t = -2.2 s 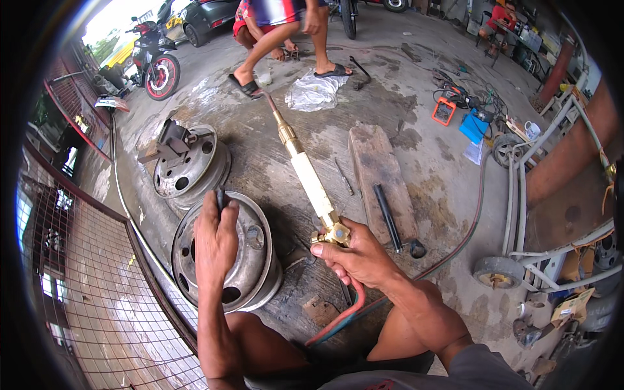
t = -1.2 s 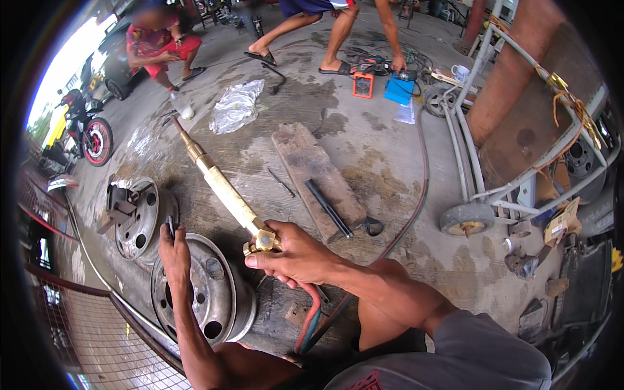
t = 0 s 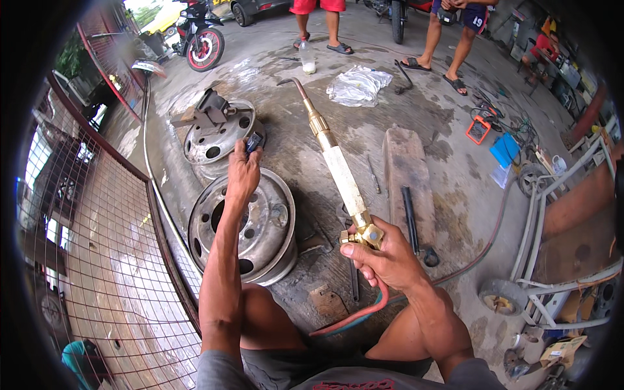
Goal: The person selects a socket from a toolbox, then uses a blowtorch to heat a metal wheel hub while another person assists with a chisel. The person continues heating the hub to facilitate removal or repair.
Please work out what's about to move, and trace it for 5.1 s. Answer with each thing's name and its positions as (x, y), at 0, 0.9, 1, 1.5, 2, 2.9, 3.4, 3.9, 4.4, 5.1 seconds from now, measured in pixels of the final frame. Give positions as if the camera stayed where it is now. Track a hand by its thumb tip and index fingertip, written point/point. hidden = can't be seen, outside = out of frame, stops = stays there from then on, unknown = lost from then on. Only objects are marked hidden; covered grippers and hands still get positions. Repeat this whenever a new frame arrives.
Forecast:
left hand: (257, 150)/(252, 145) (253, 159)/(248, 160) (252, 160)/(248, 160) (255, 158)/(250, 158) (255, 159)/(251, 159) (255, 159)/(251, 158) (255, 159)/(251, 159) stops

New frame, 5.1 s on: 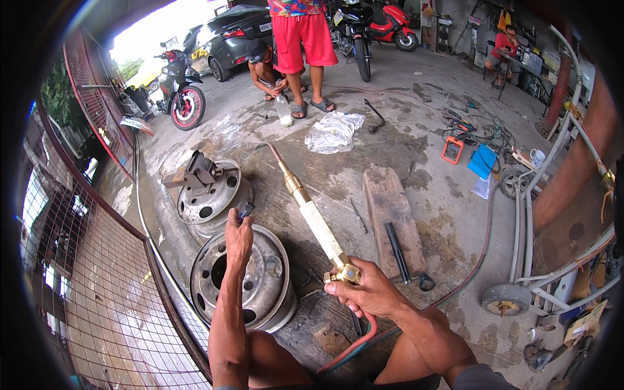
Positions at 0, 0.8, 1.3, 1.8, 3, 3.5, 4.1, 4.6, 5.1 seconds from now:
brass gas cutting torch: (314, 220) (315, 220) (316, 220) (315, 221) (318, 221) (317, 221) (316, 222) (318, 222) (318, 253)
small dark lighter: (246, 211) (247, 211) (247, 211) (247, 210) (249, 211) (250, 210) (251, 211) (256, 212) (235, 243)
left hand: (249, 219)/(246, 216) (250, 218)/(245, 217) (250, 217)/(245, 217) (251, 218)/(248, 215) (254, 217)/(249, 218) (259, 213)/(251, 224) (262, 213)/(254, 225) (268, 219)/(257, 230) (245, 250)/(242, 257)
right hand: (326, 286)/(329, 279) (327, 286)/(330, 278) (328, 286)/(331, 278) (328, 287)/(331, 278) (329, 287)/(333, 280) (329, 287)/(333, 280) (329, 289)/(333, 281) (330, 288)/(334, 281) (337, 313)/(342, 305)

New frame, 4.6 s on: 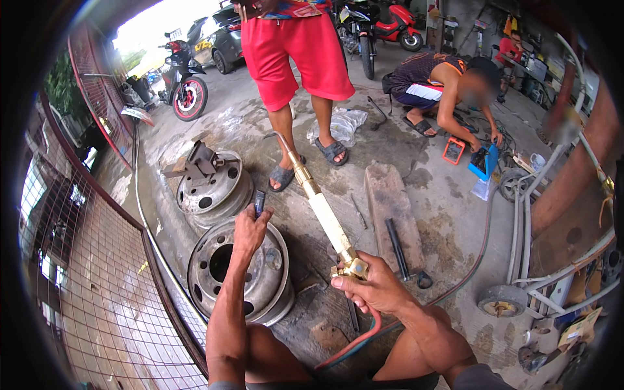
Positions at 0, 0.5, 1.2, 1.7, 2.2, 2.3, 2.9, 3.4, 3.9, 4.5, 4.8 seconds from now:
brass gas cutting torch: (324, 214) (323, 245) (272, 300) (264, 298) (259, 294) (260, 294) (254, 296) (257, 252) (257, 253) (272, 256) (268, 257)
small dark lighter: (259, 203) (236, 233) (212, 272) (201, 281) (196, 275) (196, 272) (190, 281) (244, 310) (256, 296) (286, 285) (282, 274)
left hand: (271, 210)/(260, 221) (246, 241)/(243, 248) (220, 276)/(217, 276) (207, 284)/(212, 290) (204, 277)/(203, 277) (203, 271)/(203, 276) (197, 279)/(204, 289) (259, 301)/(246, 318) (263, 292)/(262, 305) (282, 279)/(265, 240) (279, 270)/(275, 254)
right hand: (334, 280)/(337, 274) (340, 306)/(344, 299) (315, 355)/(307, 307) (307, 353)/(297, 310) (304, 337)/(303, 325) (304, 337)/(305, 326) (299, 339)/(299, 327) (295, 305)/(300, 293) (295, 297)/(299, 291) (318, 299)/(320, 289) (317, 305)/(321, 284)

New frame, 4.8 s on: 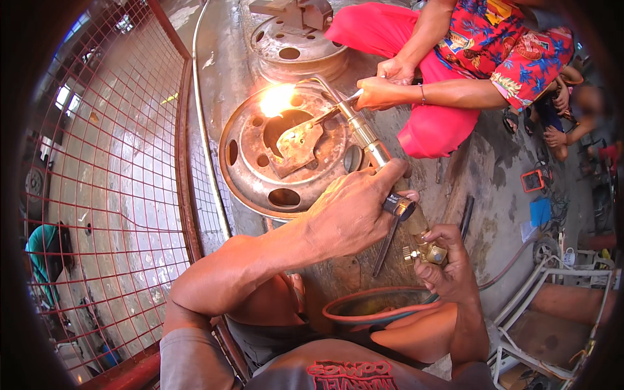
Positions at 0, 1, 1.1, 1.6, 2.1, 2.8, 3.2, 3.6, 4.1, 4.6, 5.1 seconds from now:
brass gas cutting torch: (388, 172) (355, 187) (354, 188) stops
small dark lighter: (398, 206) (370, 198) (369, 197) (365, 197) (365, 198) (366, 203) (368, 199) stops
left hand: (401, 200)/(400, 173) (378, 206)/(363, 185) (374, 206)/(356, 192) (373, 204)/(358, 186) (372, 206)/(357, 189) stops
right hand: (416, 266)/(425, 241) (386, 259)/(394, 237) (383, 258)/(389, 236) (381, 256)/(386, 236) (380, 258)/(385, 239) (380, 263)/(385, 244) (389, 260)/(389, 238) (394, 260)/(386, 238) (381, 263)/(388, 240) stops

